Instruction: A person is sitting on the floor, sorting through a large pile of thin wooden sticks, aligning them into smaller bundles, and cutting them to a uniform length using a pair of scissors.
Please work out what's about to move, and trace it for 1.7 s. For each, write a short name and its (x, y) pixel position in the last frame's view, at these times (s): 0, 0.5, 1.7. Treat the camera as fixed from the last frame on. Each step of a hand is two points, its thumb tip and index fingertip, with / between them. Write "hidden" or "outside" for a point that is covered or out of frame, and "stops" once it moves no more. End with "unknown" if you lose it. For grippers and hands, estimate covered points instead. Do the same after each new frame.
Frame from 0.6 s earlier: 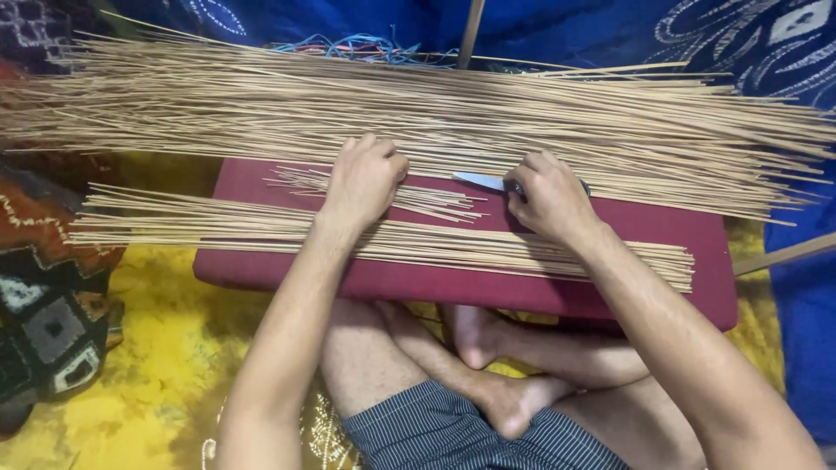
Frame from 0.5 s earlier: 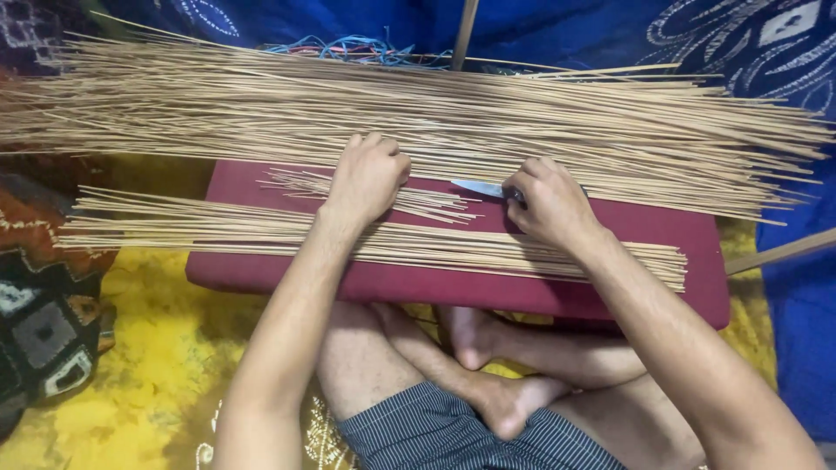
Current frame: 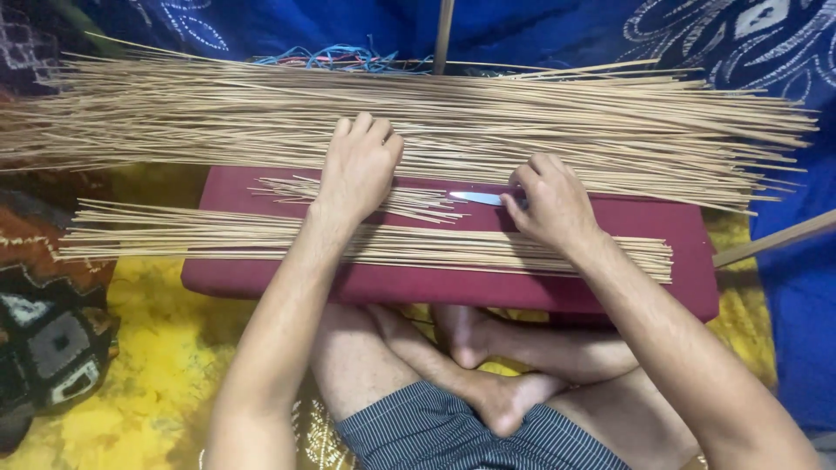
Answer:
thin wooden stick: (385, 176) (379, 195) (387, 230)
left hand: (396, 148)/(393, 149) (364, 194)/(374, 187) (489, 232)/(492, 232)
right hand: (513, 200)/(517, 185) (558, 213)/(554, 205) (662, 250)/(661, 243)

